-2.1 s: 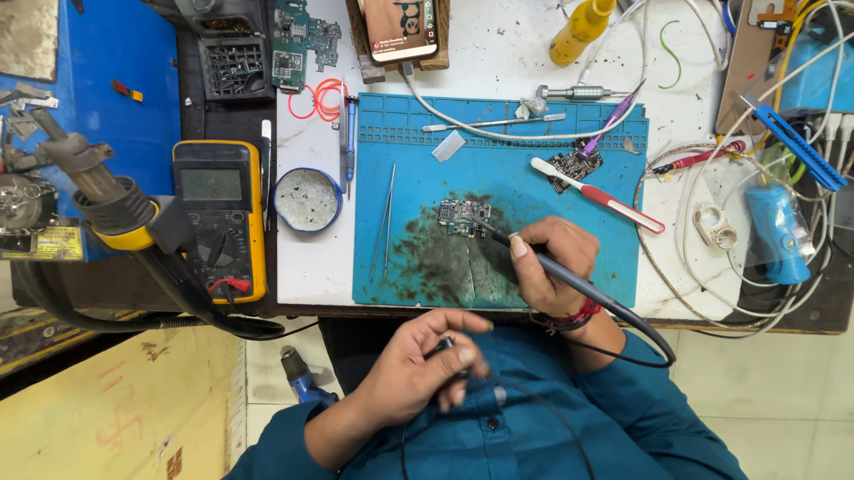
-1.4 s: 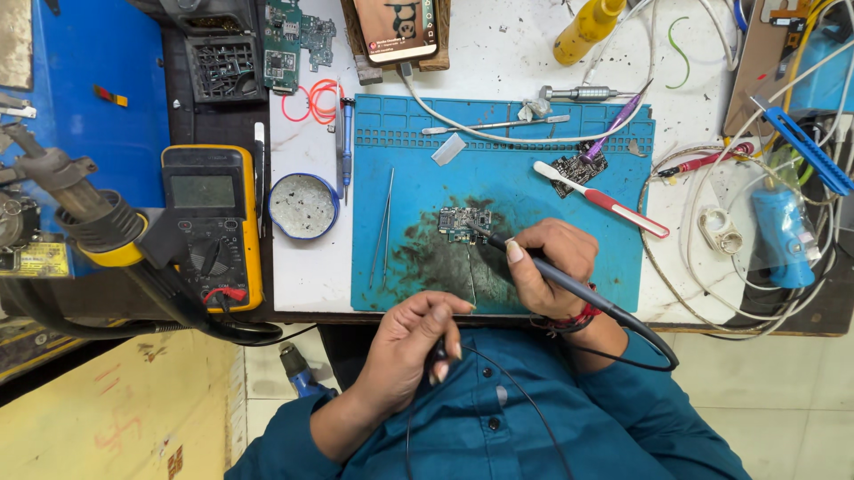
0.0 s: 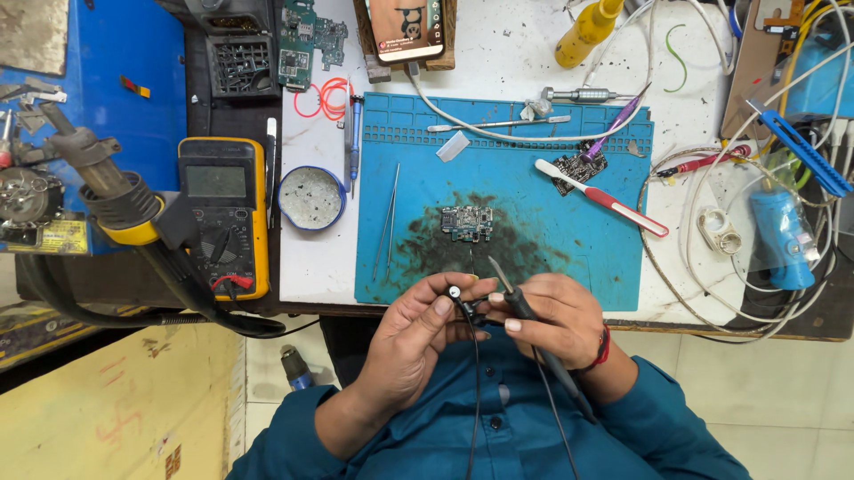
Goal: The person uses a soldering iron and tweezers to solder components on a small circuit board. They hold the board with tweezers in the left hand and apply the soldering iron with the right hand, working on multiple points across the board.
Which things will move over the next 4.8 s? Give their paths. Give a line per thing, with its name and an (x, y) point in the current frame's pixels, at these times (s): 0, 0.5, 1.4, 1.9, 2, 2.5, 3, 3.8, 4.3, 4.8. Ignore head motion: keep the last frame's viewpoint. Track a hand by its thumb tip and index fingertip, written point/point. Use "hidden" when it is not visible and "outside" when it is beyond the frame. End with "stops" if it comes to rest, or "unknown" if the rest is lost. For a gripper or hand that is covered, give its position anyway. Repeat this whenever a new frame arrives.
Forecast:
soldering iron with dark grey handle: (536, 333) (570, 311) (543, 297) (570, 254) (564, 250) (549, 253) (541, 257) (544, 269) (545, 270) (562, 262)
left hand: (444, 298)/(468, 280) (447, 295)/(470, 280) (438, 286)/(473, 267) (450, 299)/(472, 283) (459, 316)/(475, 283) (465, 359)/(479, 322) (463, 306)/(457, 271) (477, 254)/(459, 198) stops
right hand: (503, 313)/(515, 320) (522, 301)/(555, 300) (491, 318)/(524, 278) (539, 259)/(556, 233) (534, 252)/(550, 224) (523, 241)/(531, 218) (507, 249)/(526, 231) (520, 246)/(529, 249) (521, 246)/(529, 252) (539, 241)/(542, 239)

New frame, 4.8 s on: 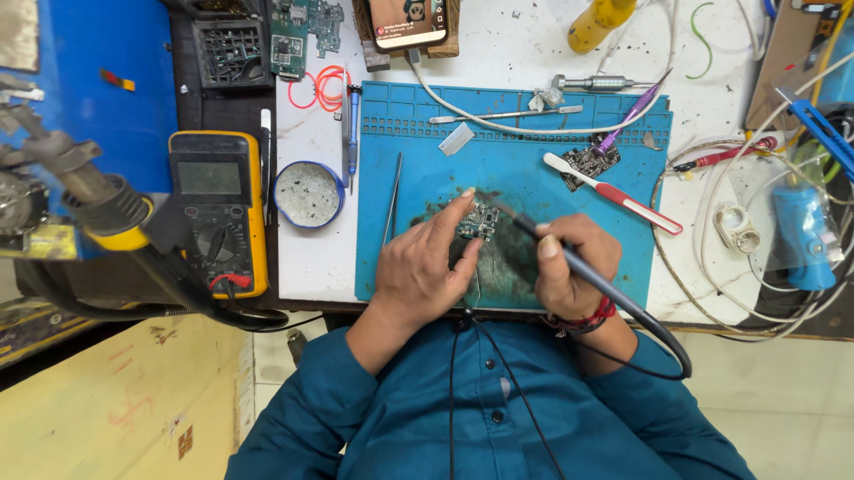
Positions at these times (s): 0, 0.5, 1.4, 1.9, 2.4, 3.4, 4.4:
soldering iron with dark grey handle: (570, 259) (573, 254) (546, 280) stops
right hand: (546, 236)/(549, 233) (539, 238)/(549, 226) (516, 256)/(525, 256) (520, 256)/(528, 256) (523, 256)/(531, 258) (519, 259)/(527, 259) (517, 261)/(524, 259)

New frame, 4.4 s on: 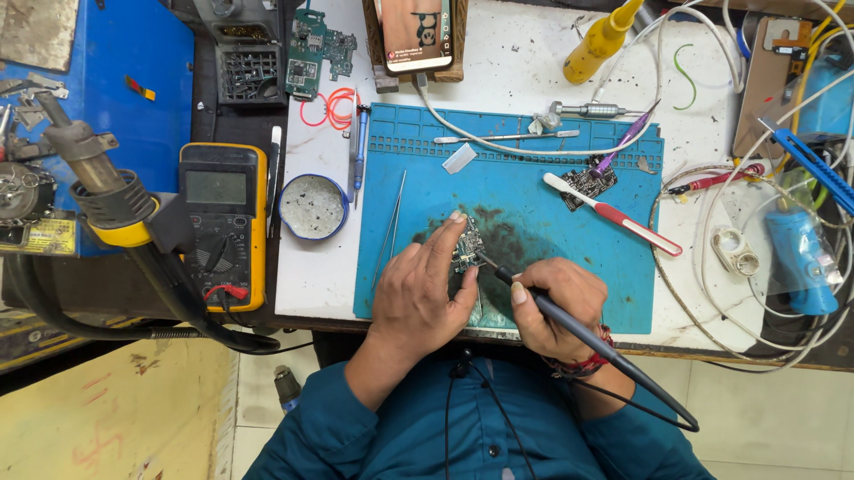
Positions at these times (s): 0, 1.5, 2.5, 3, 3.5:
soldering iron with dark grey handle: (544, 305) (552, 296) (559, 275) (562, 297) (557, 297)
left hand: (471, 271)/(458, 214) (460, 246)/(453, 193) (477, 276)/(459, 219) (470, 271)/(466, 223) (472, 274)/(468, 227)
right hand: (518, 282)/(525, 281) (527, 273)/(533, 275) (530, 262)/(546, 244) (531, 271)/(535, 275) (526, 268)/(531, 274)

